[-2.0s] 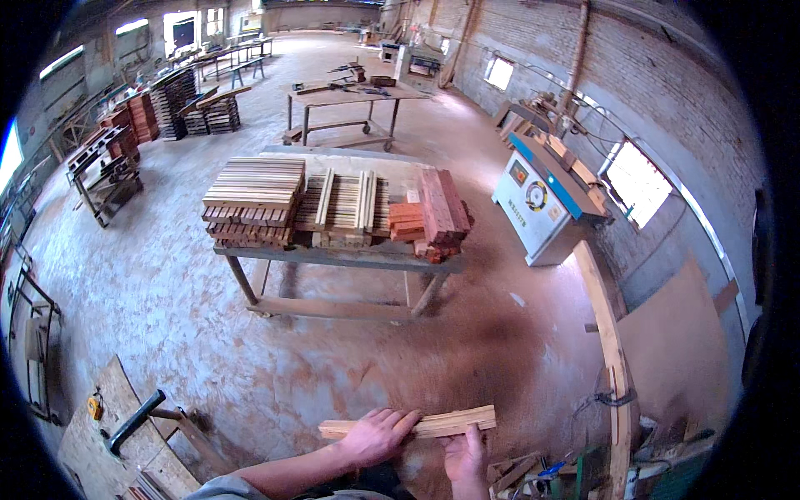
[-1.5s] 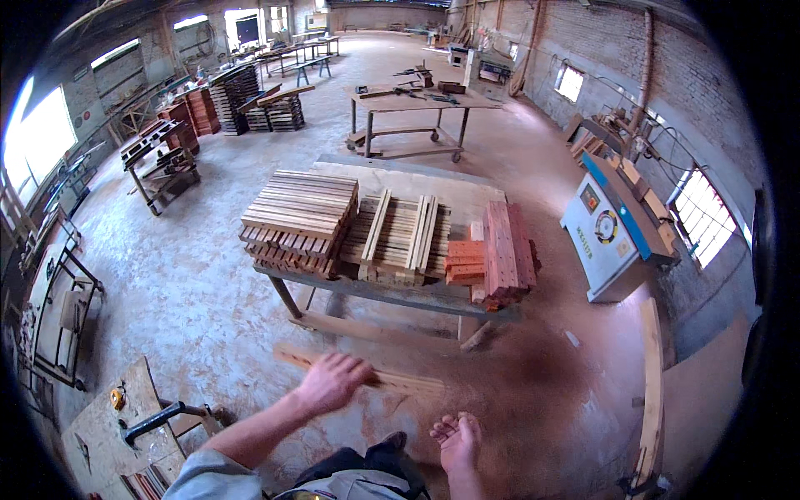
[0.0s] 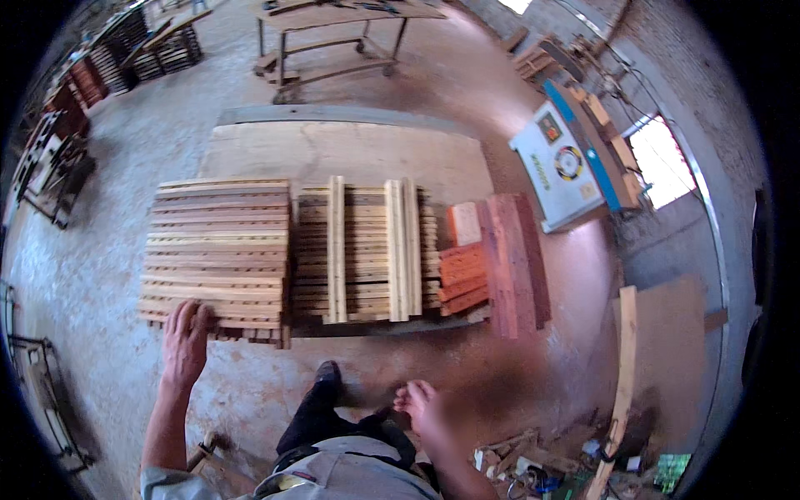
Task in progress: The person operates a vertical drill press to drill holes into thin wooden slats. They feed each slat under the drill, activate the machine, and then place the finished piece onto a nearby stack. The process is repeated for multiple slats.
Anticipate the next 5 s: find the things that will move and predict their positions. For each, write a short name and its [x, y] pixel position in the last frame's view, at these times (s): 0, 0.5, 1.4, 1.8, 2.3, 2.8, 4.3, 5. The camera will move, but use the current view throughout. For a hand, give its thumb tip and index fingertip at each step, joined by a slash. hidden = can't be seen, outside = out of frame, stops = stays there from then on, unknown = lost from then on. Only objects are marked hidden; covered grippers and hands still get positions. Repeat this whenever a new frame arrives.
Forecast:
pair of pale wooden slats: [336, 250] [336, 246] [451, 379] [542, 489] outside [587, 495] outside outside
left hand: [201, 330]/[203, 307] [307, 392]/[308, 374] [443, 390]/[452, 379] [526, 493]/[526, 483] [547, 495]/[549, 489] [609, 466]/[607, 466] [589, 479]/[587, 478] [588, 476]/[587, 472]
right hand: [412, 385]/[407, 387] [335, 314]/[330, 323] [416, 455]/[436, 436] [537, 495]/[546, 478] outside outside outside outside

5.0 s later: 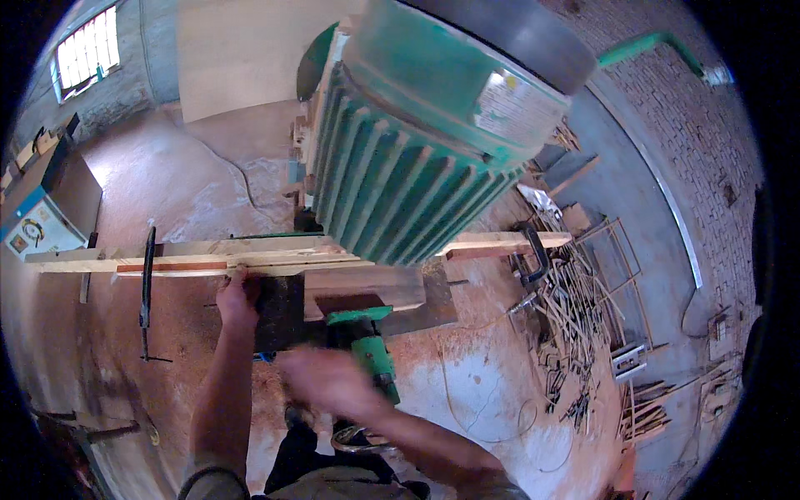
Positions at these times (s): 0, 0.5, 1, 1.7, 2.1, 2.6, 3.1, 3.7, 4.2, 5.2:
pair of pale wooden slats: [312, 266] [298, 266] [301, 269] [298, 268] [299, 266] [304, 267] [307, 265] [367, 260] [383, 257] [381, 259]
green drill feed lever with white grip: [656, 40] [656, 40] [664, 121] [604, 276] [567, 319] [636, 256] [530, 79] stops
left hand: [242, 268]/[240, 266] [227, 269]/[230, 269] [232, 273]/[233, 269] [232, 271]/[233, 269] [229, 268]/[232, 268] [230, 270]/[228, 265] [223, 272]/[219, 271] [278, 262]/[270, 262] [296, 266]/[292, 255] [258, 322]/[257, 315]
right hand: [308, 372]/[305, 370] [692, 141]/[675, 127] unknown

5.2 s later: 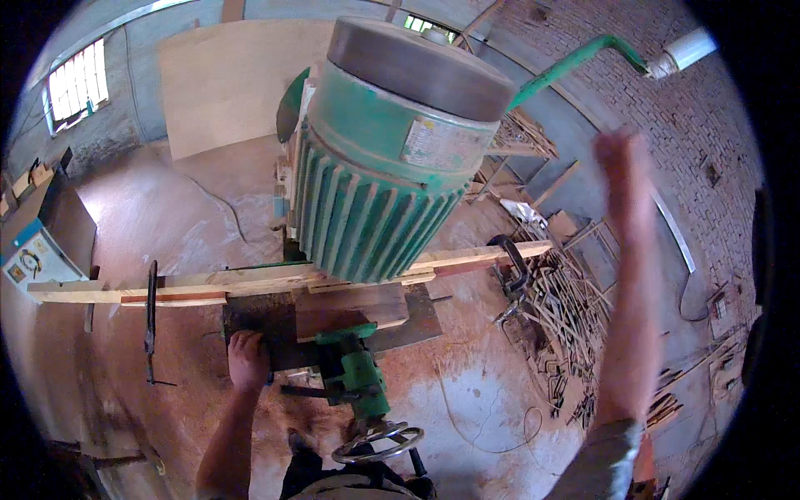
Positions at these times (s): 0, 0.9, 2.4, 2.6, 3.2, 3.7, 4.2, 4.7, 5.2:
pair of pale wooden slats: [362, 284] [362, 284] [362, 284] [362, 283] [438, 264] [322, 467] outside hidden hidden
green drill feed lever with white grip: [600, 43] [603, 260] [516, 101] [516, 101] [516, 101] [516, 101] [516, 101] hidden hidden
black vise clamp lever: [306, 391] [306, 391] [316, 394] [343, 390] [413, 372] hidden hidden hidden hidden
left hand: [260, 345]/[258, 339] [261, 344]/[259, 336] [245, 370]/[271, 349] [438, 382]/[429, 348] [335, 432]/[317, 406] outside/[226, 495] unknown
right hand: [631, 141]/[609, 135] [684, 373]/[668, 360] [440, 276]/[432, 279] [420, 272]/[407, 275] [488, 247]/[475, 252] [431, 404]/[399, 380] outside unknown

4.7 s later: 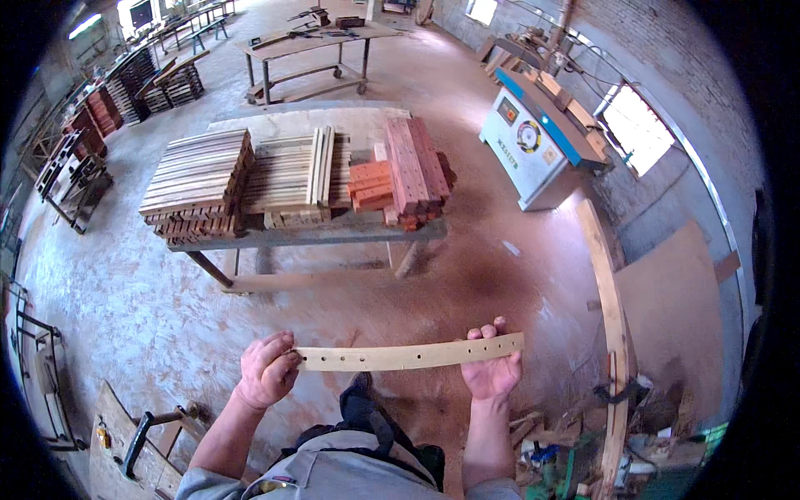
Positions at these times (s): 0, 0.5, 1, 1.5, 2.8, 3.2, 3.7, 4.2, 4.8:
pair of pale wooden slats: [410, 356] [380, 282] [317, 237] [292, 229] [296, 238] [295, 234] [283, 239] [277, 240] [265, 244]
left hand: [297, 358]/[295, 355] [276, 303]/[273, 291] [241, 254]/[235, 238] [225, 248]/[219, 232] [218, 245]/[232, 251] [220, 242]/[232, 243] [207, 241]/[229, 245] [199, 246]/[219, 254] [193, 246]/[207, 247]
right hand: [519, 356]/[503, 322] [490, 277]/[468, 244] [442, 235]/[418, 205] [406, 224]/[385, 199] [400, 220]/[386, 211] [401, 221]/[387, 211] [385, 233]/[373, 225] [376, 235]/[360, 222] [345, 251]/[345, 235]

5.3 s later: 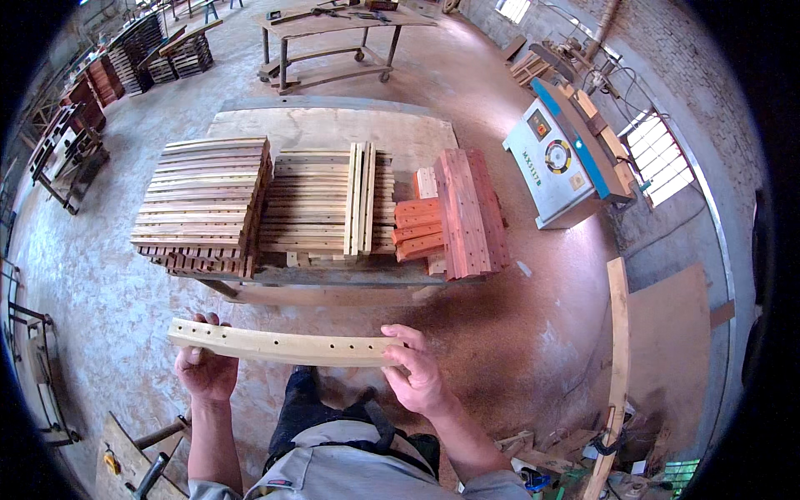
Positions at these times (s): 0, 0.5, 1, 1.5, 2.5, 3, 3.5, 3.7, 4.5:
pair of pale wooden slats: [285, 347] [286, 349] [281, 346] [273, 340] [252, 298] [238, 270] [239, 262] [242, 257] [251, 254]
left hand: [201, 356]/[200, 314] [206, 364]/[195, 323] [209, 360]/[197, 318] [206, 359]/[193, 317] [189, 311]/[182, 268] [183, 254]/[191, 240] [210, 256]/[217, 241] [218, 245]/[218, 237] [235, 238]/[232, 236]
right hand: [385, 366]/[386, 351] [387, 356]/[394, 338] [392, 349]/[396, 323] [385, 343]/[386, 317] [367, 318]/[372, 287] [330, 313]/[335, 297] [342, 301]/[319, 335] [337, 301]/[318, 346] [336, 303]/[316, 347]

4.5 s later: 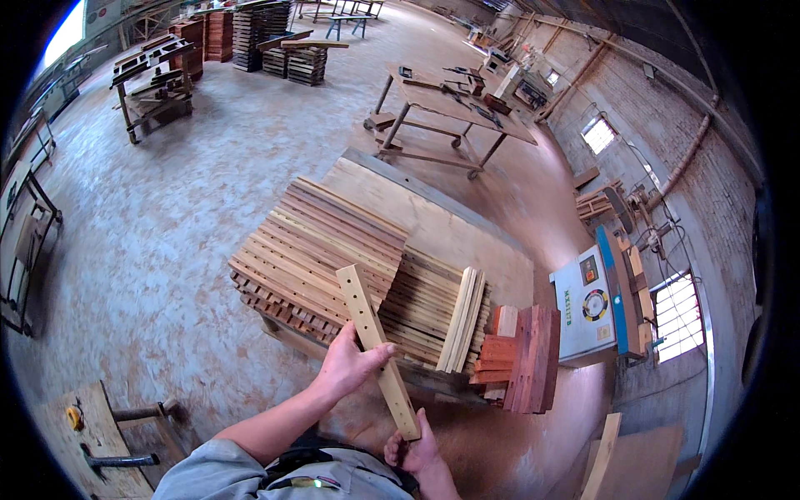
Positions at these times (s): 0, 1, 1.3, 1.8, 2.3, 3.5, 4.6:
pair of pale wooden slats: [379, 351] [377, 348] [379, 349] [376, 351] [371, 352] [279, 222] [295, 230]
pair of pale wooden slats: [458, 319] [458, 319] [458, 319] [458, 319] [458, 319] [458, 319] [435, 342]
left hand: [393, 347]/[374, 333] [359, 326]/[361, 329] [359, 325]/[361, 329] [356, 327]/[359, 330] [360, 334]/[361, 332] [273, 229]/[262, 225] [420, 400]/[416, 372]
right hand: [426, 409]/[402, 441] [440, 399]/[413, 425] [442, 399]/[415, 424] [441, 399]/[414, 425] [435, 403]/[399, 414] [415, 411]/[423, 400] [413, 410]/[411, 407]

